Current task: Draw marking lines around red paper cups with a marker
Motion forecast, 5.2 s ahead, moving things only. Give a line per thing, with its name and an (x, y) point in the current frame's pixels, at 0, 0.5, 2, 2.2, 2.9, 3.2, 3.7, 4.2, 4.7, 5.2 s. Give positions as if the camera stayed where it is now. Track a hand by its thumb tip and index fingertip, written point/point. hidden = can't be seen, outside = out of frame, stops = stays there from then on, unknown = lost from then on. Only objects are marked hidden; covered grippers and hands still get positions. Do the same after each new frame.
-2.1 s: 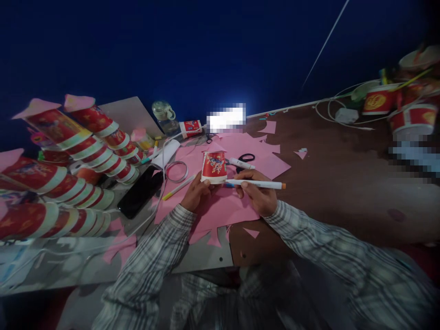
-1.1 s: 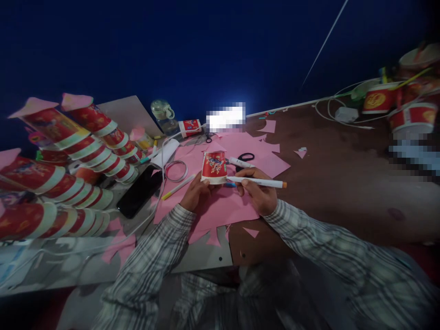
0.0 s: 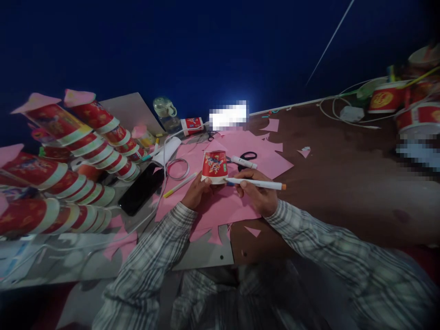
left hand: (210, 177)/(216, 171) (209, 175)/(218, 171) (208, 174)/(218, 168) (209, 174)/(218, 167) (218, 184)/(220, 170) (220, 186)/(220, 169) stops

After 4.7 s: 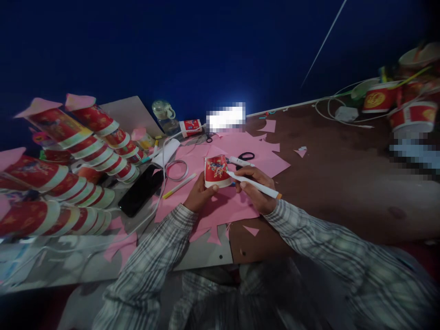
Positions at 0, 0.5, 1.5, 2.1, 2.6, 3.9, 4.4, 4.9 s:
right hand: (240, 181)/(235, 176) (240, 180)/(235, 176) (240, 181)/(234, 174) (237, 190)/(230, 181) (239, 185)/(233, 176) (238, 183)/(231, 179) (240, 181)/(234, 178) (239, 179)/(234, 175)

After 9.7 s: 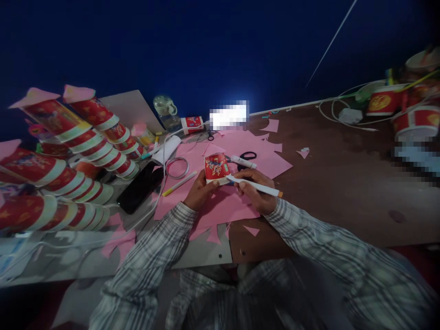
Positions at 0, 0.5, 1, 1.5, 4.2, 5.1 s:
right hand: (240, 181)/(234, 177) (242, 180)/(237, 176) (241, 180)/(236, 176) (246, 174)/(241, 164) (244, 176)/(237, 175) (240, 183)/(233, 181)

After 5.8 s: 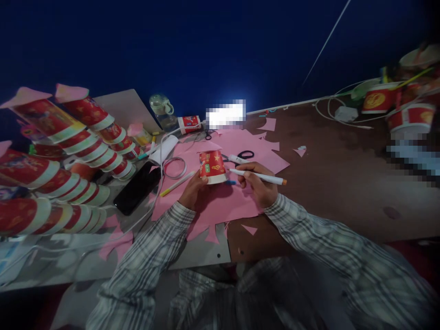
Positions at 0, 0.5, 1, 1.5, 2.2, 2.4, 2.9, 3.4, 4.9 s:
white marker with orange end: (258, 176) (254, 182) (254, 182) (252, 184) (253, 186) (254, 183) (255, 185) (254, 182) (255, 180)
right hand: (243, 172)/(237, 171) (239, 180)/(231, 176) (240, 179)/(232, 175) (238, 182)/(230, 177) (239, 183)/(230, 179) (240, 178)/(233, 174) (240, 181)/(232, 180) (240, 176)/(233, 172) (240, 175)/(234, 173)

